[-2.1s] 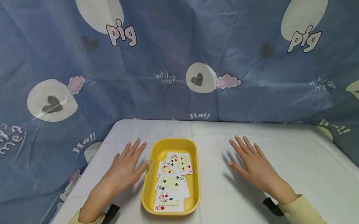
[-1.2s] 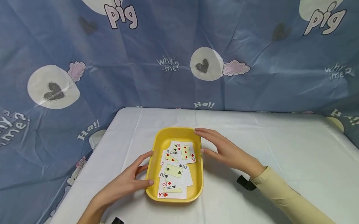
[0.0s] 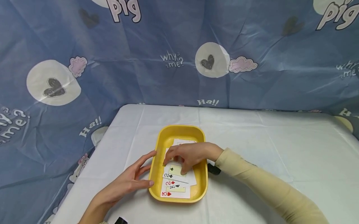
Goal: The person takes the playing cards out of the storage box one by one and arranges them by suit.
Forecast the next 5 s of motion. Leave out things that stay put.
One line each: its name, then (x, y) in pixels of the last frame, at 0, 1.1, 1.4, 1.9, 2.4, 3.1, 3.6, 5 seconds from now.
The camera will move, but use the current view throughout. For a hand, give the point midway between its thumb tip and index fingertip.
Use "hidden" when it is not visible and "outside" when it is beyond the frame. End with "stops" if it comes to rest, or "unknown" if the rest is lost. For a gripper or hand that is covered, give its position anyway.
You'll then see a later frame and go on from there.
two of clubs card: (177, 170) (172, 138) (186, 128) (221, 140) (224, 145) stops
two of diamonds card: (181, 180) (181, 180) (181, 180) (181, 180) (181, 180) (181, 180) (181, 179) (171, 148)
right hand: (169, 170) (170, 131) (188, 122) (219, 132) (219, 133) (167, 167) (167, 176) (171, 138)

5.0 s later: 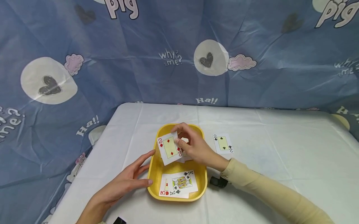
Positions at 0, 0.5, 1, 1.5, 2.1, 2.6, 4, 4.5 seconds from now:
two of diamonds card: (170, 147) (216, 128) (247, 141) stops
king of spades card: (182, 182) (182, 182) (182, 182) (182, 182) (182, 182) (182, 182) (167, 166) (177, 138)
right hand: (170, 137) (217, 120) (244, 135) (240, 132) (194, 147) (169, 168) (164, 156) (180, 128)

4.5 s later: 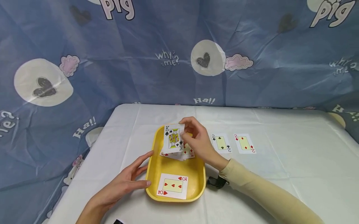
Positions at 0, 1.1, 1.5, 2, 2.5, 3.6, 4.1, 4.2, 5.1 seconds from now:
king of spades card: (174, 138) (258, 138) (267, 141) stops
three of hearts card: (173, 186) (173, 186) (173, 186) (173, 186) (173, 186) (171, 187) (169, 186) (168, 182) (168, 138)
right hand: (177, 129) (257, 130) (263, 136) (255, 129) (204, 143) (164, 177) (165, 177) (165, 173) (168, 129)

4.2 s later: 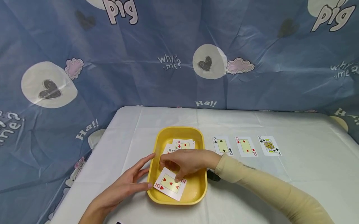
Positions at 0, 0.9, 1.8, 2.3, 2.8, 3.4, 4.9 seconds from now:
three of hearts card: (171, 184) (170, 140) (257, 128) (290, 139) (291, 145) hidden (291, 146)
three of diamonds card: (185, 146) (185, 146) (185, 146) (185, 146) (185, 146) (185, 146) (185, 154)
right hand: (166, 176) (170, 131) (256, 121) (289, 134) (290, 139) (250, 128) (172, 142)

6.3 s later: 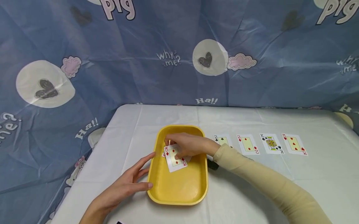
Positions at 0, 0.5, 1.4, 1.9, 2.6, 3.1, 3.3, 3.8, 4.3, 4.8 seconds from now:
three of diamonds card: (176, 157) (174, 139) (203, 131) (227, 159) (232, 173) (232, 174) (232, 174) (232, 174) (232, 177) (250, 173)
right hand: (167, 153) (167, 131) (199, 122) (220, 150) (224, 164) (205, 145) (195, 146) (218, 158) (226, 172) (244, 169)

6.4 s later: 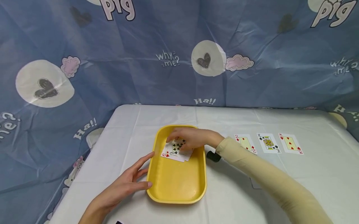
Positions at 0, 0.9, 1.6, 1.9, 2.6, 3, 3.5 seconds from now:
nine of clubs card: (179, 146) (169, 139) (215, 146) (227, 166) (230, 173) stops
right hand: (170, 148) (165, 132) (214, 136) (225, 157) (218, 149) (184, 151) (170, 151)

